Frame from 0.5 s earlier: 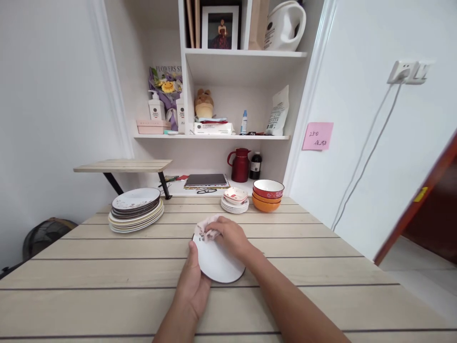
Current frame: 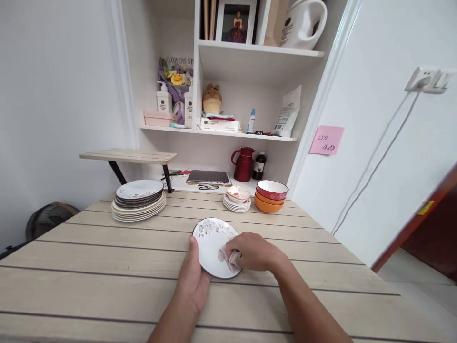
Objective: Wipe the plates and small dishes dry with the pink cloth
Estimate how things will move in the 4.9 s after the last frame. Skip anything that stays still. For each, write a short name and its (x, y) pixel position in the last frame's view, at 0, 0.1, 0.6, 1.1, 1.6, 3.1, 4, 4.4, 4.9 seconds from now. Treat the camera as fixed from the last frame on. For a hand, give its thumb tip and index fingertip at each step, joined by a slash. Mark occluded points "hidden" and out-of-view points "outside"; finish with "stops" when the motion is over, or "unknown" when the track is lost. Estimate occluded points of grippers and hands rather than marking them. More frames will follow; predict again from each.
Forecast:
pink cloth: (231, 256) (225, 262) (228, 237) (204, 245) (229, 247) (233, 262) (223, 251) (221, 232) (214, 266)
right hand: (241, 261)/(232, 264) (238, 268)/(226, 269) (234, 243)/(227, 239) (210, 251)/(197, 244) (240, 252)/(231, 250) (245, 273)/(231, 267) (234, 259)/(220, 254) (228, 236)/(218, 229) (227, 275)/(205, 267)

